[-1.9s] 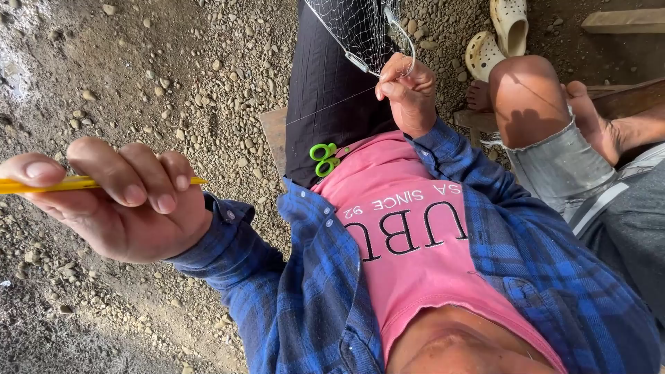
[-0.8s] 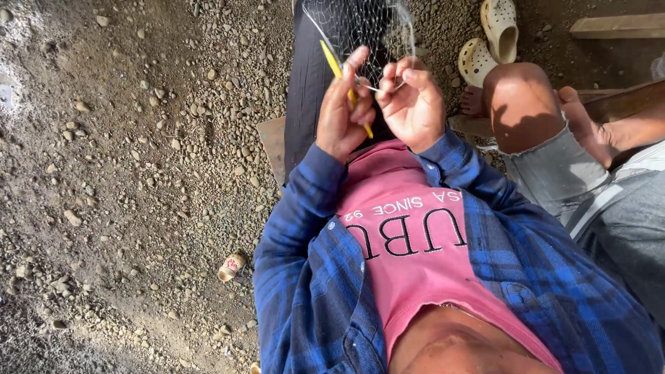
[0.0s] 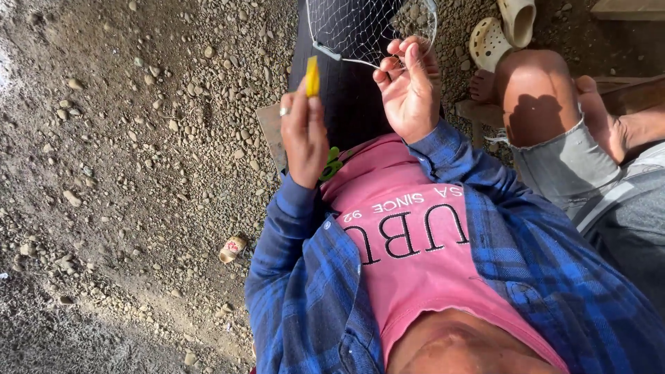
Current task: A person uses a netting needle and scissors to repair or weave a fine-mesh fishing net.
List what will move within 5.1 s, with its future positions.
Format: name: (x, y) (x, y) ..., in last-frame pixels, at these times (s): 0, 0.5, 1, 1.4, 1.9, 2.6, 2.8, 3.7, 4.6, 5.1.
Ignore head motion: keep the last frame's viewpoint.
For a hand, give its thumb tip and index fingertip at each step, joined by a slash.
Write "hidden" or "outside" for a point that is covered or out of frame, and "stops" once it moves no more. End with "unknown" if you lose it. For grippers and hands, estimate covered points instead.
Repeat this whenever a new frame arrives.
yellow netting needle: (313, 91) (372, 66) (514, 193) (592, 225) (576, 231) (540, 195) (538, 191) (345, 96) (366, 86) (386, 78)
white fine-mesh fishing net: (364, 29) (365, 23) (360, 23) (361, 24) (363, 28) (365, 32) (363, 34) (358, 33) (368, 24) (360, 11)
left hand: (314, 99)/(312, 73) (366, 78)/(367, 55) (512, 169)/(521, 179) (565, 222)/(614, 213) (558, 233)/(606, 224) (532, 199)/(575, 193) (531, 195)/(572, 183) (323, 100)/(348, 85) (354, 90)/(375, 78) (402, 76)/(404, 66)
right hand: (411, 48)/(406, 51) (416, 54)/(408, 58) (414, 41)/(408, 46) (413, 34)/(408, 39) (405, 52)/(406, 49) (396, 78)/(398, 54) (390, 81)/(395, 59) (385, 84)/(389, 23) (388, 88)/(392, 25) (377, 80)/(399, 23)

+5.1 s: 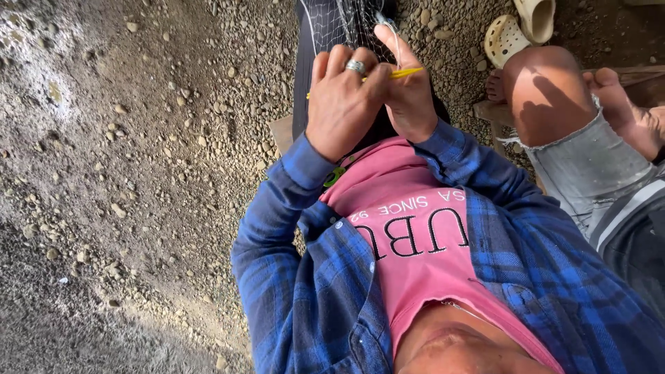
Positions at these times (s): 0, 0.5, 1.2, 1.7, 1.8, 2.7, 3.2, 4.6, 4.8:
yellow netting needle: (368, 83) (375, 53) (353, 151) (324, 172) (335, 178) (327, 192) (306, 127) (340, 203) (288, 171)
white fine-mesh fishing net: (343, 23) (336, 17) (339, 45) (338, 41) (339, 41) (339, 43) (338, 41) (337, 48) (336, 49)
left hand: (383, 80)/(384, 71) (383, 65)/(396, 46) (380, 158)/(390, 155) (323, 176)/(331, 152) (341, 183)/(349, 158) (336, 200)/(355, 177) (299, 137)/(317, 112) (340, 202)/(356, 199) (288, 179)/(296, 156)
right hand: (362, 85)/(384, 29) (375, 42)/(395, 38) (367, 86)/(361, 40) (361, 85)/(366, 30) (361, 87)/(369, 30) (361, 87)/(370, 36) (377, 75)/(397, 38) (365, 95)/(367, 51) (370, 92)/(370, 40)

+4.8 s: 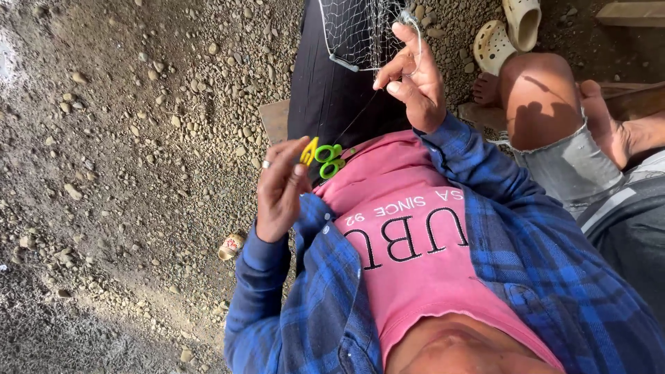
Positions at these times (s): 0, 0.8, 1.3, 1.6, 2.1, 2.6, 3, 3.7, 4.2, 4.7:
yellow netting needle: (302, 161) (334, 184) (342, 179) (336, 102) (356, 104) (377, 88) (344, 110) (315, 91) (353, 140) (313, 169)
left hand: (303, 169)/(311, 145) (336, 185)/(364, 169) (338, 184)/(363, 161) (338, 120)/(350, 92) (340, 116)/(357, 93) (367, 105)/(376, 84) (338, 116)/(352, 102) (307, 93)/(323, 82) (377, 153)/(385, 150) (308, 180)/(313, 154)
right hand: (392, 82)/(399, 26) (374, 91)/(394, 32) (373, 80)/(415, 27) (393, 67)/(408, 22) (399, 76)/(414, 29) (386, 92)/(406, 45) (379, 76)/(384, 27) (407, 62)/(380, 24) (397, 74)/(374, 36) (387, 75)/(396, 34)

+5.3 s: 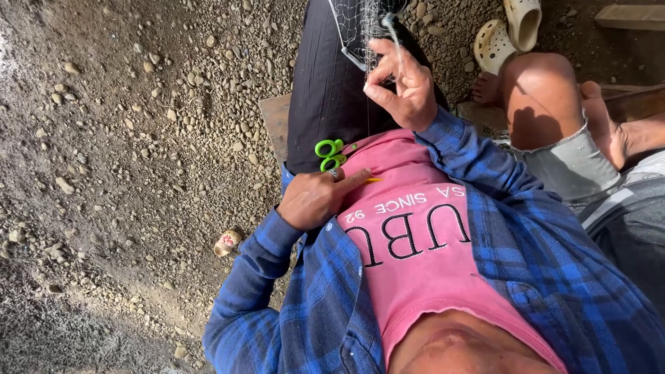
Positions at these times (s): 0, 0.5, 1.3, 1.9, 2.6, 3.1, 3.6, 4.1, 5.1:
yellow netting needle: (341, 183) (310, 131) (371, 79) (383, 84) (515, 216) (567, 247) (577, 251) (618, 271) (648, 273)
white fine-mesh fishing net: (361, 30) (387, 26) (390, 19) (390, 22) (384, 21) (384, 17) (390, 16) (389, 14) (392, 11)
left hand: (346, 190)/(369, 167) (305, 135)/(316, 110) (356, 86)/(374, 65) (369, 89)/(388, 72) (513, 209)/(540, 213) (562, 248)/(597, 248) (571, 250)/(605, 251) (607, 267)/(658, 272) (638, 272)/outside
right hand: (372, 85)/(392, 47) (425, 55)/(422, 53) (427, 67)/(423, 65) (428, 69)/(421, 69) (436, 55)/(436, 51) (436, 47)/(438, 45) (438, 46)/(435, 47) (438, 46)/(435, 45) (439, 51)/(435, 50)

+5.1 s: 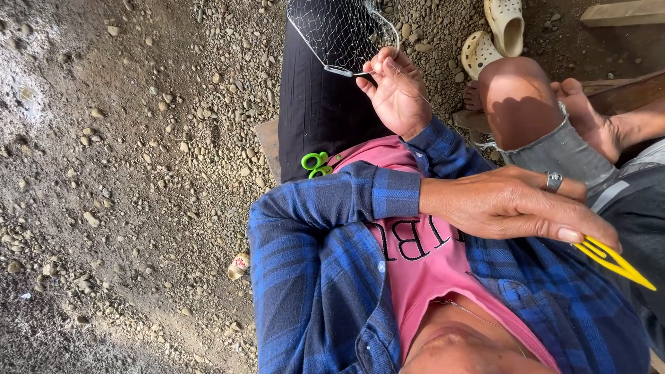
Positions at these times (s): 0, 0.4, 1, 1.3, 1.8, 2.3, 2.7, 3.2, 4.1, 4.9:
yellow netting needle: (577, 241) (573, 243) (568, 239) (509, 154) (345, 110) (347, 109) (341, 111) (338, 110) (369, 88) (365, 64)
white fine-mesh fishing net: (339, 33) (338, 32) (341, 28) (343, 31) (343, 37) (344, 37) (344, 36) (343, 36) (357, 29) (340, 17)
left hand: (568, 241)/(615, 240) (568, 241)/(614, 241) (563, 237)/(606, 235) (487, 164)/(522, 141) (335, 119)/(349, 103) (336, 119)/(351, 104) (331, 119)/(346, 104) (333, 118)/(348, 103) (357, 96)/(373, 85) (384, 75)/(393, 59)
right hand: (385, 63)/(383, 63) (381, 73)/(379, 71) (389, 66)/(389, 69) (396, 73)/(399, 70) (384, 89)/(386, 90) (381, 94)/(384, 92) (380, 98)/(383, 97) (378, 105)/(381, 103) (386, 89)/(392, 88) (382, 74)/(379, 74)

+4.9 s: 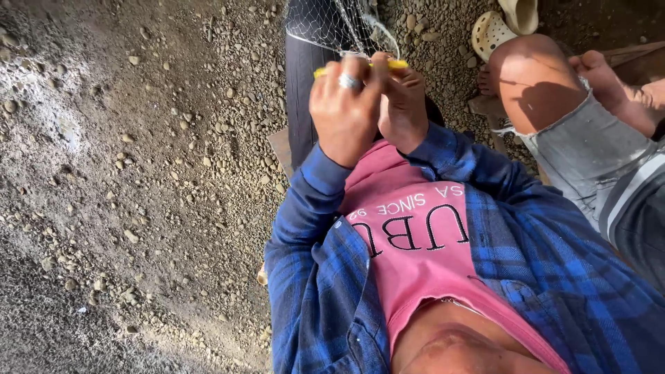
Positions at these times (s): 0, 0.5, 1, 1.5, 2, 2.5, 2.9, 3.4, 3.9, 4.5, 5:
yellow netting needle: (361, 69) (304, 167) (330, 176) (333, 172) (341, 169) (358, 168) (365, 165) (386, 165) (362, 106) (366, 94) (356, 86)
white fine-mesh fishing net: (335, 25) (335, 29) (330, 37) (334, 41) (341, 37) (347, 35) (340, 35) (343, 34) (348, 39) (341, 39) (335, 39)
left hand: (380, 78)/(388, 61) (302, 166)/(317, 154) (360, 170)/(367, 149) (368, 173)/(375, 158) (362, 172)/(377, 151) (373, 169)/(392, 150) (379, 166)/(407, 150) (415, 179)/(429, 151) (363, 111)/(365, 94) (364, 101)/(361, 86) (362, 84)/(360, 72)
right hand: (382, 75)/(379, 75) (371, 84)/(374, 78) (367, 89)/(370, 84) (375, 86)/(373, 82) (401, 59)/(393, 60) (399, 61)/(394, 64) (394, 63)/(389, 65) (393, 77)/(397, 62) (401, 65)/(399, 67) (389, 75)/(387, 80) (381, 84)/(372, 83)

